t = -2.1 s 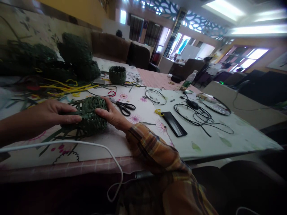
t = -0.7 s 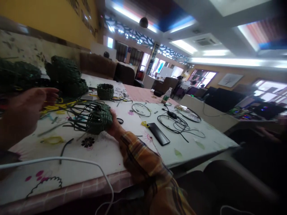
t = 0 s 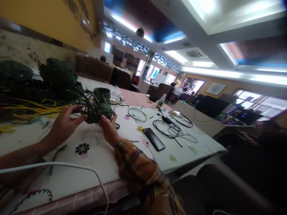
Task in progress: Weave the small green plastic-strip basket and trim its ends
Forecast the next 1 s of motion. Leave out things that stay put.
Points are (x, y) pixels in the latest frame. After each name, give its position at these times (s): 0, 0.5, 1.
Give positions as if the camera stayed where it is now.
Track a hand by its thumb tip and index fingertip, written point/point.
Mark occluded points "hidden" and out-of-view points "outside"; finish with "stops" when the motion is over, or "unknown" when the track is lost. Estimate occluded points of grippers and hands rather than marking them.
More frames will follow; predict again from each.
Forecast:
small unfinished green woven basket with loose strip ends: (97, 112) (88, 115) (88, 116)
left hand: (86, 114)/(83, 108) (77, 118)/(74, 110) (79, 120)/(76, 110)
right hand: (102, 116)/(110, 111) (93, 121)/(102, 112) (95, 120)/(103, 110)

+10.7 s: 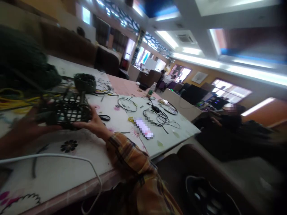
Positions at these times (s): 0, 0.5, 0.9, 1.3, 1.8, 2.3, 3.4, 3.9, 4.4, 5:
small unfinished green woven basket with loose strip ends: (67, 113) (68, 115) (72, 113) (76, 114) (75, 117) (71, 121) (72, 122) (72, 122) (71, 120) (73, 124)
right hand: (69, 125)/(82, 103) (71, 125)/(83, 109) (72, 125)/(86, 109) (72, 124)/(89, 107) (67, 130)/(87, 109) (80, 119)/(83, 108) (80, 129)/(76, 129) (82, 126)/(79, 128) (80, 127)/(75, 128) (74, 141)/(77, 109)

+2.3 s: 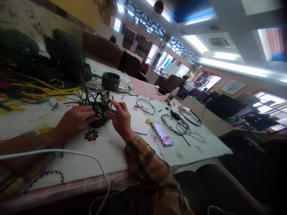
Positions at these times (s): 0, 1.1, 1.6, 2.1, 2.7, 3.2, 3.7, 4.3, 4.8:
small unfinished green woven basket with loose strip ends: (98, 112) (99, 113) (98, 112) (98, 111) (99, 115) (99, 117) (96, 119) stops
left hand: (97, 116)/(93, 120) (98, 117)/(92, 122) (102, 118)/(99, 123) (101, 116)/(100, 119) (95, 114)/(94, 112) (90, 113)/(91, 114) (85, 117)/(93, 112) (88, 111)/(87, 110) (89, 113)/(89, 112)
right hand: (105, 111)/(109, 101) (105, 120)/(101, 120) (106, 118)/(102, 119) (105, 118)/(100, 119) (97, 131)/(105, 101) (98, 134)/(103, 106) (96, 131)/(101, 114) (96, 132)/(103, 113) (98, 130)/(104, 112)

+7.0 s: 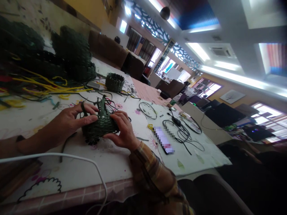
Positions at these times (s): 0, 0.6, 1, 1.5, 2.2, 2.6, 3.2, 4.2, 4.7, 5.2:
left hand: (97, 117)/(93, 118) (94, 115)/(86, 103) (94, 115)/(94, 113) (95, 116)/(91, 115) (97, 119)/(91, 122) (94, 119)/(93, 121) (89, 125)/(94, 125) (88, 116)/(91, 117) (91, 118)/(98, 118) (98, 125)/(91, 130)

